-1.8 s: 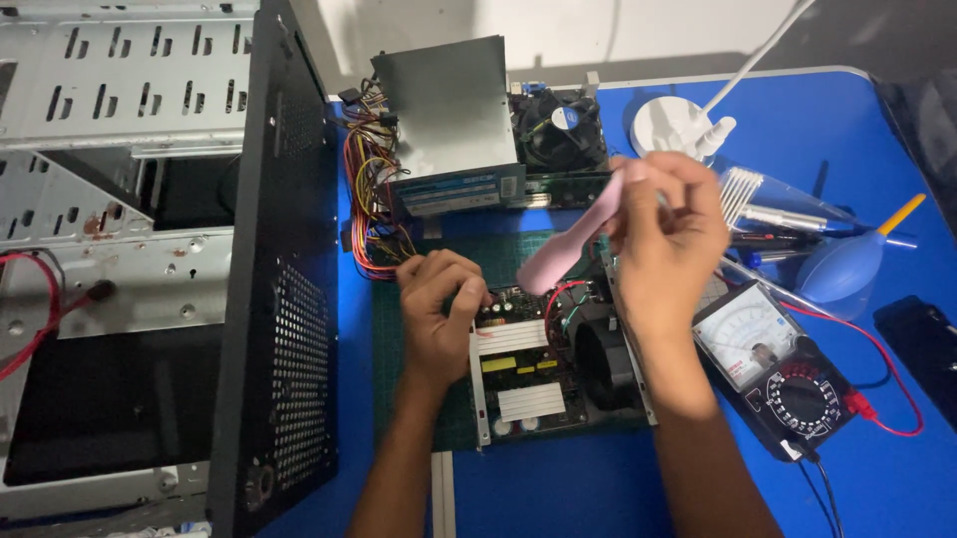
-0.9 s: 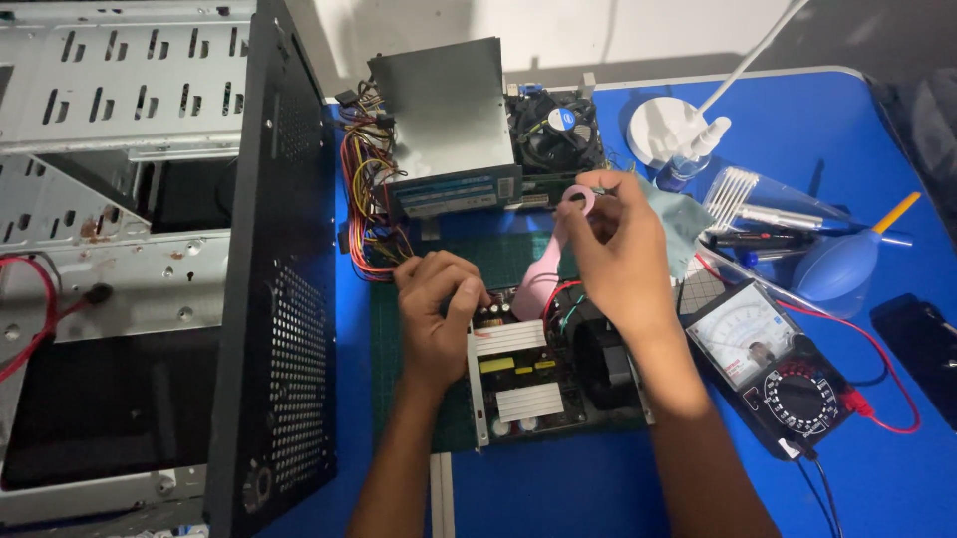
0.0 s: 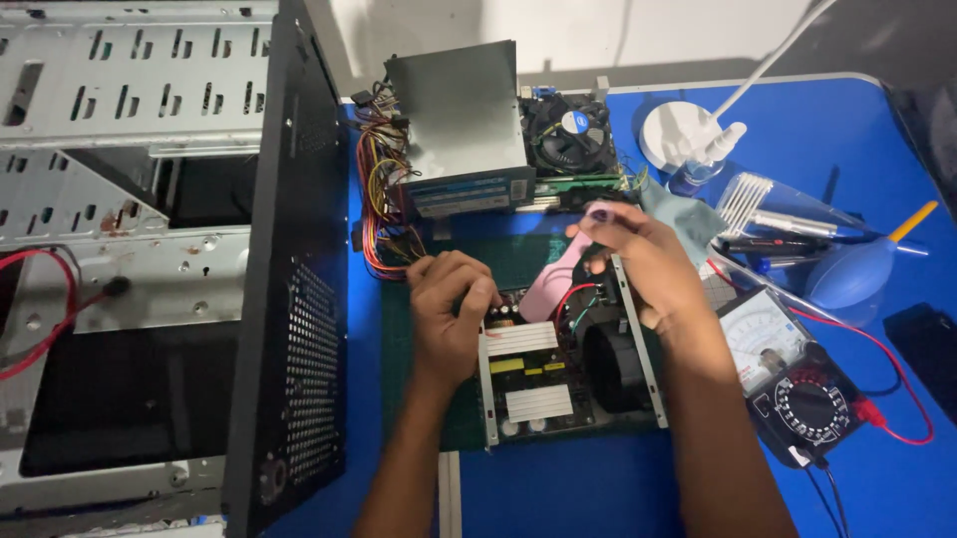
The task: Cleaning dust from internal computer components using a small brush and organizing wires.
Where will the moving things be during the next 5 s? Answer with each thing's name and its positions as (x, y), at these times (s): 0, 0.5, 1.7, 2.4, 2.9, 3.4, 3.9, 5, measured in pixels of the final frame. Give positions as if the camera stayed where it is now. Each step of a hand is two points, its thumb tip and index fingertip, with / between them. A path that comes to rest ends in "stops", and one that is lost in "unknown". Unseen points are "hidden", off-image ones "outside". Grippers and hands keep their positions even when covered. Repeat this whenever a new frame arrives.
pink cleaning brush: (568, 263) (571, 256) (578, 257) (585, 255) (563, 258) (546, 271) (549, 273) (557, 264)
left hand: (490, 274)/(491, 311) (488, 273)/(490, 312) (487, 271)/(491, 311) (490, 273)/(489, 313) (486, 272)/(495, 306) (477, 273)/(497, 292) stops
right hand: (585, 223)/(586, 209) (589, 213)/(587, 192) (593, 207)/(580, 195) (618, 206)/(608, 186) (596, 210)/(589, 197) (575, 231)/(563, 221) (576, 231)/(561, 225) (582, 220)/(569, 199)

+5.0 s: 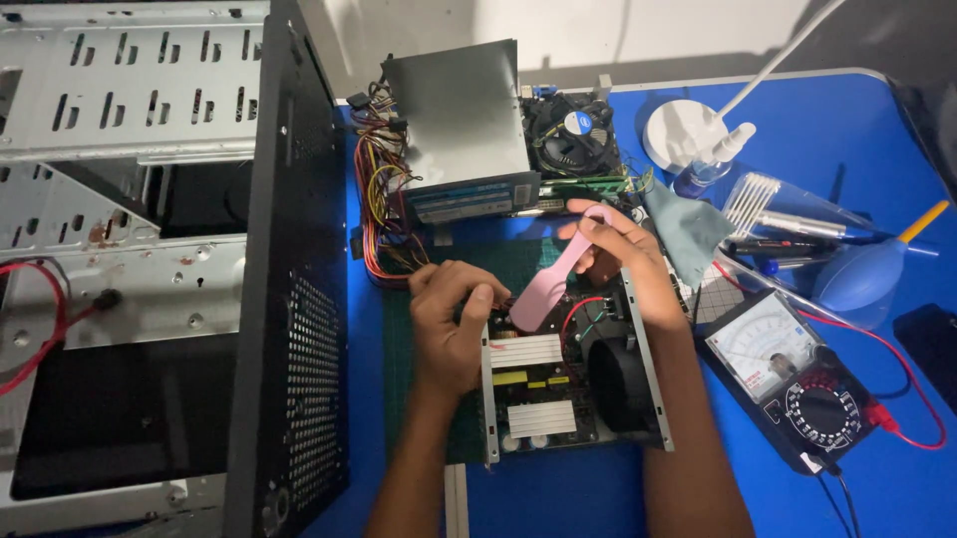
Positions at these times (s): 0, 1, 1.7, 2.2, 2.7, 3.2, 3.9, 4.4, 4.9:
pink cleaning brush: (561, 269) (568, 260) (575, 256) (583, 256) (589, 258) (588, 261) (589, 256) stops
left hand: (486, 282)/(506, 299) (487, 279)/(505, 298) (487, 281)/(507, 299) (484, 284)/(505, 300) (483, 283)/(505, 300) (485, 283)/(504, 301) (498, 273)/(514, 281) (523, 287)/(524, 298) (527, 303)/(523, 302)
right hand: (587, 224)/(573, 202) (595, 208)/(586, 183) (602, 203)/(598, 174) (610, 196)/(600, 172) (612, 194)/(598, 175) (603, 195)/(592, 178) (619, 190)/(610, 174) stops

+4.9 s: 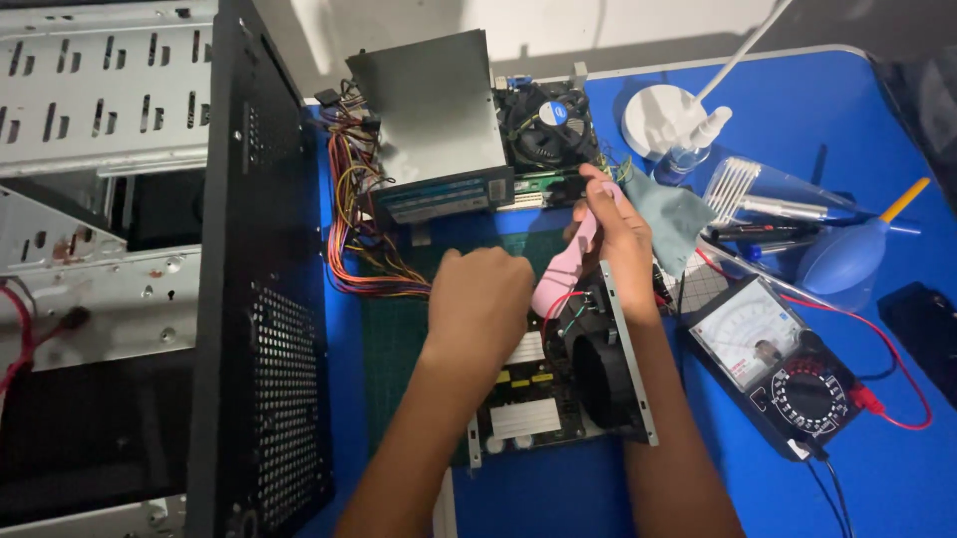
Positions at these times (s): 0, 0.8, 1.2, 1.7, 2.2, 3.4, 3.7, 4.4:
left hand: (509, 301)/(505, 300) (520, 292)/(521, 295) (515, 292)/(514, 298) (516, 305)/(515, 301) (498, 290)/(497, 293) (515, 298)/(522, 299) (514, 301)/(520, 301) (557, 296)/(542, 264)

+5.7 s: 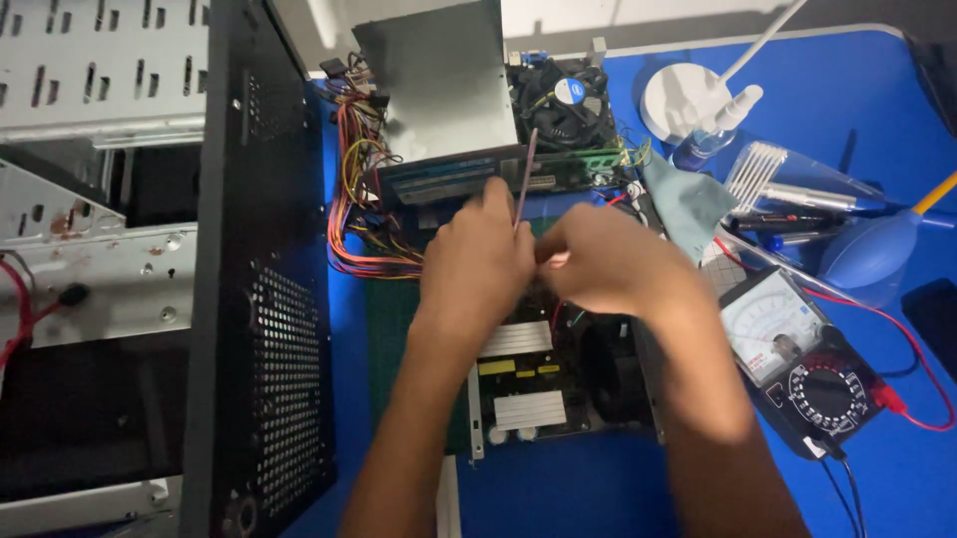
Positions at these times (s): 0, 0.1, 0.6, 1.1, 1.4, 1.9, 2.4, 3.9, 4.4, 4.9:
pink cleaning brush: (522, 202) (524, 201) (523, 198) (515, 195) (515, 192) (510, 186) (510, 182) (533, 191) (555, 202) (570, 214)
left hand: (521, 233)/(502, 207) (520, 234)/(500, 202) (515, 231)/(497, 196) (514, 225)/(491, 193) (515, 221)/(494, 196) (511, 221)/(486, 192) (508, 218)/(488, 189) (532, 223)/(517, 220) (538, 232)/(534, 218) (527, 274)/(523, 274)
right hand: (552, 272)/(540, 276) (547, 274)/(550, 277) (549, 282)/(548, 280) (547, 288)/(554, 278) (537, 288)/(545, 281) (550, 276)/(545, 271) (546, 279)/(543, 272) (565, 236)/(568, 249) (535, 177)/(537, 196) (561, 179)/(560, 195)

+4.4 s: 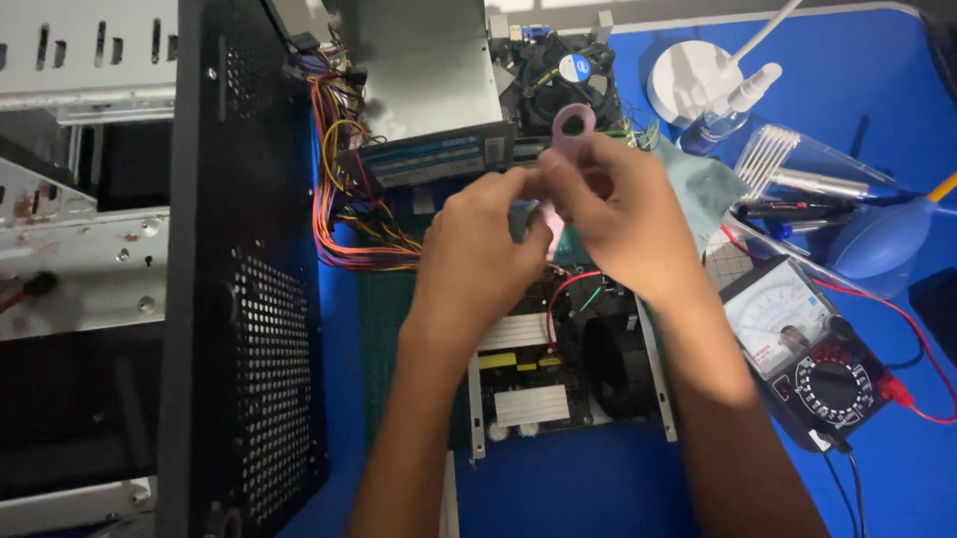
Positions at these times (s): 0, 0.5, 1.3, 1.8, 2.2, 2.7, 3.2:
pink cleaning brush: (561, 187) (578, 200) (563, 222) (575, 205) (577, 211) (584, 202) (564, 211)
left hand: (542, 219)/(537, 204) (528, 263)/(524, 263) (530, 230)/(525, 219) (530, 229)/(536, 224) (544, 252)/(534, 249) (585, 288)/(552, 299) (582, 284)/(543, 309)
right hand: (541, 159)/(542, 180) (570, 162)/(568, 180) (548, 201)/(563, 176) (569, 182)/(586, 131) (571, 181)/(570, 134) (572, 175)/(576, 143) (546, 192)/(551, 135)

